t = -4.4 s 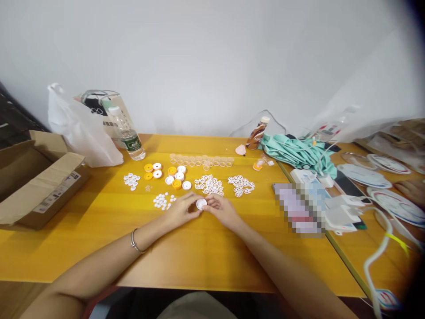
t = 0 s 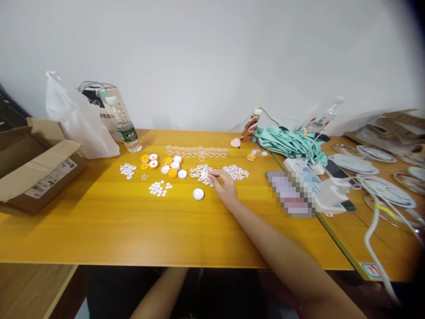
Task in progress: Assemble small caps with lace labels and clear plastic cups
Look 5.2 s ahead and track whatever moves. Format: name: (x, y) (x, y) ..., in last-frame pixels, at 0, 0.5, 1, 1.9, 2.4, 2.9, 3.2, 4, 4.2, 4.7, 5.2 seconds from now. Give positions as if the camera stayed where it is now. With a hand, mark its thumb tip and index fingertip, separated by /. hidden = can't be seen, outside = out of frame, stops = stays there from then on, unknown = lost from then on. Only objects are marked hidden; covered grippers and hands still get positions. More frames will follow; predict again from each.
round white lace label: (210, 174) (212, 171) (210, 172) (214, 172) (201, 185) (202, 182) (201, 185) stops
round white lace label: hidden hidden hidden (196, 171) (192, 181) (194, 181) (196, 188) stops
right hand: (211, 175)/(208, 175) (212, 173)/(210, 173) (209, 174)/(208, 174) (212, 174)/(215, 173) (204, 185)/(207, 185) (205, 186)/(205, 180) (206, 187)/(205, 184) (205, 188)/(203, 184) stops

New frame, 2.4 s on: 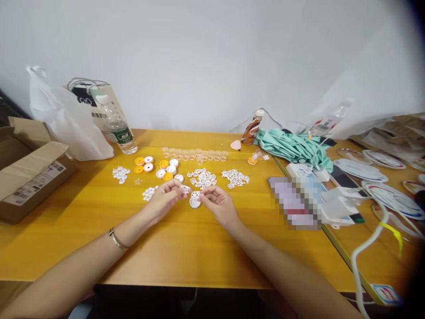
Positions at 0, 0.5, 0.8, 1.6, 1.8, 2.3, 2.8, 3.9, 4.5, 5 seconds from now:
round white lace label: (196, 194) (197, 191) (196, 195) (194, 196) (194, 197) (195, 199) (195, 196) (195, 199) (204, 189) (203, 189)
round white lace label: (186, 190) (188, 190) (190, 199) (192, 196) (191, 197) (193, 199) (194, 196) (193, 199) hidden hidden
left hand: (185, 188)/(181, 189) (188, 194)/(191, 185) (188, 202)/(192, 195) (191, 201)/(194, 192) (191, 201)/(194, 192) (193, 204)/(197, 196) (196, 199)/(197, 194) (192, 195)/(191, 193) (192, 180)/(195, 181) (192, 182)/(192, 182)
right hand: (199, 195)/(203, 194) (200, 196)/(201, 189) (201, 198)/(200, 193) (200, 198)/(198, 194) (199, 200)/(198, 195) (195, 202)/(198, 198) (197, 198)/(199, 195) (197, 203)/(192, 197) (206, 188)/(206, 186) (204, 189)/(203, 187)

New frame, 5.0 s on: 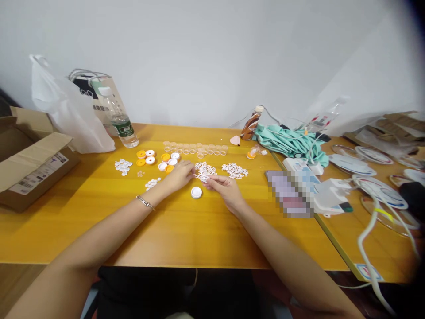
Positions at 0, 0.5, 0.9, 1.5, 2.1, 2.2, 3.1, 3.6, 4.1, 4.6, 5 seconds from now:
round white lace label: (206, 180) (198, 186) (197, 188) (198, 188) (198, 190) (198, 190) (196, 187) (195, 187) (195, 188) (189, 181) (193, 188)
left hand: (194, 175)/(194, 175) (187, 187)/(190, 189) (188, 192)/(192, 192) (190, 193)/(195, 190) (191, 194)/(199, 187) (192, 194)/(199, 188) (195, 191)/(194, 186) (193, 189)/(194, 184) (195, 190)/(194, 189) (190, 183)/(189, 178) (194, 190)/(195, 187)
right hand: (206, 179)/(206, 178) (201, 186)/(199, 184) (200, 188)/(197, 185) (201, 187)/(197, 185) (200, 189)/(196, 186) (199, 190)/(196, 187) (197, 191)/(194, 185) (198, 195)/(196, 188) (200, 191)/(198, 195) (198, 195)/(200, 184) (195, 198)/(195, 191)

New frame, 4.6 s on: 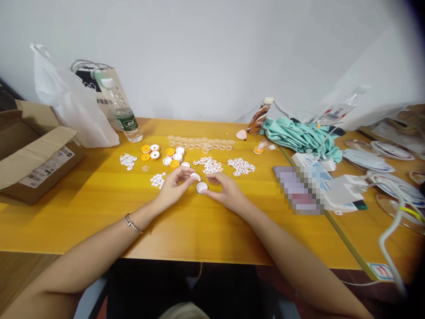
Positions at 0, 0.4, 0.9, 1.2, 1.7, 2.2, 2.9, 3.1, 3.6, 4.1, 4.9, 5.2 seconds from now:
white cap with teal base: (202, 187) (201, 189) (201, 190) (201, 190) (200, 190) (203, 190) (212, 189) (213, 185) (206, 189) (207, 190) (219, 184) (220, 186)
round white lace label: (195, 176) (199, 183) (201, 186) (202, 187) (201, 187) (202, 189) (205, 186) (207, 180) hidden hidden hidden hidden
small clear plastic cup: hidden hidden hidden hidden hidden hidden (203, 147) (195, 161) (198, 173) (201, 177) (209, 174) (207, 176)
left hand: (196, 178)/(195, 173) (199, 185)/(201, 182) (200, 186)/(204, 186) (201, 187)/(202, 188) (201, 189)/(204, 185) (207, 149)/(203, 144) (210, 150)/(206, 145) (194, 161)/(191, 153) (194, 179)/(196, 165) (198, 181)/(200, 169) (207, 176)/(205, 169) (207, 179)/(198, 173)
right hand: (204, 191)/(206, 179) (201, 193)/(201, 186) (200, 193)/(200, 187) (200, 194)/(199, 187) (200, 194)/(198, 186) (201, 195)/(202, 187) (204, 193)/(206, 183) (204, 189)/(205, 178) (200, 192)/(199, 181) (203, 193)/(207, 180) (208, 186)/(212, 178) (205, 187)/(213, 181)

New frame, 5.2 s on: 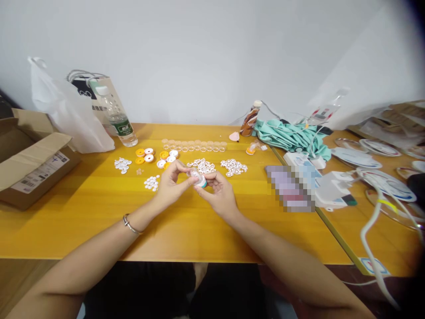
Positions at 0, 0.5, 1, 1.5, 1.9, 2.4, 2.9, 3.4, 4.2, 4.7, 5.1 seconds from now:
white cap with teal base: (201, 182) (198, 183) (198, 185) stops
left hand: (197, 179)/(188, 174) (192, 178)/(190, 166) (195, 181)/(187, 175) (189, 181)/(190, 173) (189, 181)/(190, 172) (191, 180)/(195, 171) (190, 178)/(189, 163) (188, 174)/(192, 163) (188, 172)/(196, 166) (194, 179)/(195, 171) (197, 179)/(196, 174)

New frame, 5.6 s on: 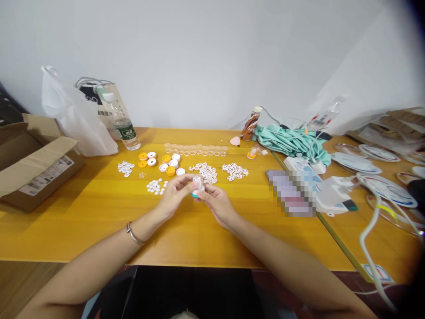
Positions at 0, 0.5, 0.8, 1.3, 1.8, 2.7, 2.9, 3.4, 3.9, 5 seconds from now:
white cap with teal base: (197, 192) (197, 192) (199, 194) (201, 195) (203, 195) (203, 194) (218, 175) (259, 158) (257, 154) (257, 154)
small clear plastic cup: (198, 183) (198, 183) (200, 192) (201, 192) (203, 193) (202, 192) (220, 173) (259, 154) (259, 150) (259, 150)
left hand: (197, 183)/(200, 180) (196, 183)/(202, 180) (199, 197)/(205, 188) (200, 199)/(203, 188) (195, 214)/(198, 188) (196, 215)/(199, 188) unknown
right hand: (196, 193)/(194, 190) (196, 193)/(193, 191) (198, 201)/(199, 196) (202, 202)/(200, 195) (214, 212)/(209, 190) (201, 199)/(202, 193) (219, 178)/(222, 173) (255, 159)/(260, 159) (245, 165)/(250, 156) (212, 221)/(206, 205)

